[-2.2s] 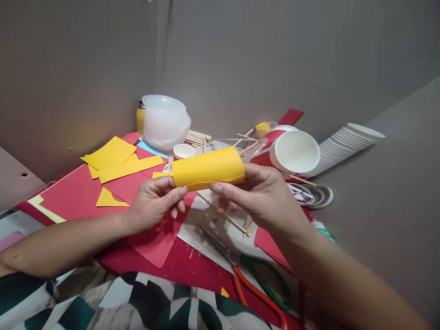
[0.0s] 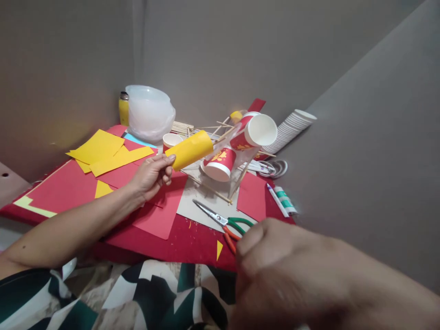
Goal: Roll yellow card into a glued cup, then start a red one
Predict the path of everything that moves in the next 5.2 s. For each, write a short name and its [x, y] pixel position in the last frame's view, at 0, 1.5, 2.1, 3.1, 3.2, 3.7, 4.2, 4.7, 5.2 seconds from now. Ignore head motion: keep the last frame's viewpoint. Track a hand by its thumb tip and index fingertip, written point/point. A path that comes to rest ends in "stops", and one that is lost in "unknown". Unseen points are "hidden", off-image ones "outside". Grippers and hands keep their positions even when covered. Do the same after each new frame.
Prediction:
rolled yellow card tube: [190, 150] [193, 193] [198, 198] [201, 196] [201, 194] [205, 194] [208, 169] stops
left hand: [179, 158]/[169, 164] [190, 191]/[177, 197] [194, 188]/[182, 199] [196, 195]/[186, 201] [195, 193]/[185, 200] [194, 187]/[181, 194] [191, 171]/[181, 178] [195, 175]/[183, 184] [196, 178]/[185, 186]
right hand: [233, 304]/[225, 321] [190, 198]/[196, 190] [202, 195]/[202, 197] [203, 193]/[203, 191] [202, 195]/[201, 188] [226, 190]/[222, 182] [250, 188]/[248, 181] [236, 185]/[246, 175] [228, 188]/[248, 173]

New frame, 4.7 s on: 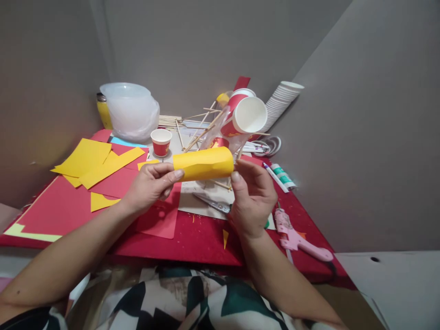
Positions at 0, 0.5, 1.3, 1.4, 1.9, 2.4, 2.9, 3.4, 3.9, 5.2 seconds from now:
rolled yellow card tube: [203, 164] [202, 165] [201, 168] [201, 169] [202, 168] [203, 168] [206, 171] [208, 173] [209, 173] [209, 177]
left hand: [186, 173]/[176, 185] [188, 176]/[179, 186] [188, 176]/[179, 186] [187, 176]/[178, 187] [187, 176]/[178, 189] [188, 178]/[181, 189] [190, 180]/[180, 194] [195, 184]/[184, 198] [194, 183]/[188, 189] [195, 186]/[188, 187]
right hand: [230, 175]/[238, 163] [222, 179]/[240, 160] [218, 180]/[229, 165] [219, 179]/[229, 167] [221, 177]/[231, 168] [222, 177]/[234, 165] [214, 181]/[221, 167] [215, 178]/[221, 169] stops

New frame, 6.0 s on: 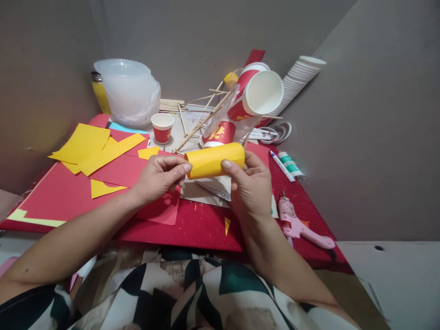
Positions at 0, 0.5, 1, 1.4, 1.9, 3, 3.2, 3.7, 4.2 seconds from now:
rolled yellow card tube: [214, 160] [215, 160] [210, 160] [202, 149] [190, 141] [194, 149] [200, 155] [208, 167] [216, 180]
pink hot glue gun: [296, 226] [296, 226] [296, 226] [296, 226] [296, 226] [295, 218] [292, 215] [292, 221] outside
left hand: [195, 166]/[187, 178] [196, 170]/[188, 179] [194, 164]/[181, 173] [183, 154]/[172, 160] [166, 142]/[155, 146] [176, 151]/[165, 151] [183, 154]/[173, 156] [192, 166]/[182, 171] [202, 186]/[191, 190]
right hand: [222, 161]/[229, 152] [222, 162]/[229, 153] [230, 156]/[220, 152] [249, 152]/[236, 149] [250, 157]/[239, 153] [296, 207]/[294, 202] [293, 215]/[293, 205] [300, 231]/[291, 212] [370, 244]/[384, 209]

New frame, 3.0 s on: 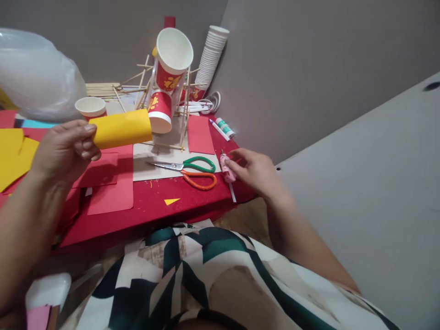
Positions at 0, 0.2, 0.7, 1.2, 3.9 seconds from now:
rolled yellow card tube: [120, 129] [127, 134] [141, 144] [153, 155] [151, 161]
pink hot glue gun: [228, 170] [228, 169] [231, 173] [288, 150] [182, 163]
left hand: [99, 135]/[83, 137] [108, 137]/[95, 140] [124, 147]/[115, 155] [141, 164]/[133, 171] [141, 171]/[134, 188]
right hand: [226, 160]/[226, 158] [227, 168]/[228, 161] [236, 179]/[229, 167] [261, 167]/[266, 141] [174, 177]/[175, 175]

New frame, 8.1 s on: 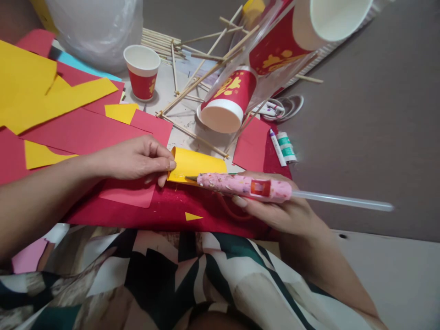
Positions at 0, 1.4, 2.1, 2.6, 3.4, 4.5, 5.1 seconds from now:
rolled yellow card tube: [197, 167] [198, 168] [198, 169] [198, 170] [189, 167] [188, 168] [194, 167]
pink hot glue gun: [244, 186] [278, 195] [286, 180] [287, 226] stops
left hand: [177, 170]/[165, 189] [175, 169]/[163, 187] [177, 169]/[163, 189] [178, 172]/[164, 187] [177, 173]/[169, 189] [175, 182]/[171, 187] [172, 170]/[164, 174]
right hand: [231, 201]/[211, 183] [257, 205]/[243, 188] [276, 188]/[276, 186] [266, 202]/[267, 193] [180, 184]/[186, 184] [183, 179]/[189, 169] [232, 179]/[259, 144]

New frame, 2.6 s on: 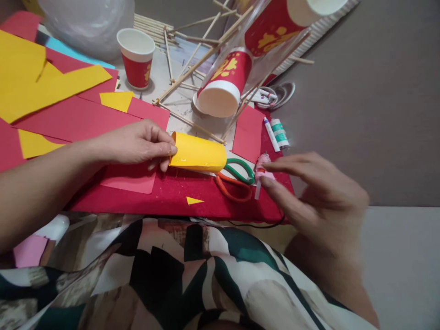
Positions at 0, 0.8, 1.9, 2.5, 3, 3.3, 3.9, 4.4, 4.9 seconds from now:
rolled yellow card tube: [198, 153] [189, 151] [188, 152] [194, 150] [207, 141] [209, 142] [212, 146] [209, 143] [207, 144]
left hand: [179, 156]/[165, 171] [178, 157]/[171, 173] [176, 166]/[172, 172] [173, 155]/[165, 159] [181, 151]/[171, 156] [182, 152]/[172, 161] [187, 159]/[173, 163] [184, 149]/[177, 157] [185, 149]/[172, 157]
right hand: [264, 179]/[264, 170] [181, 167]/[187, 168] [183, 162]/[189, 152] [231, 158]/[256, 121] [218, 159]/[257, 104] [220, 154]/[264, 96] [221, 151]/[255, 101] [252, 140]/[258, 104] [230, 141]/[243, 109]

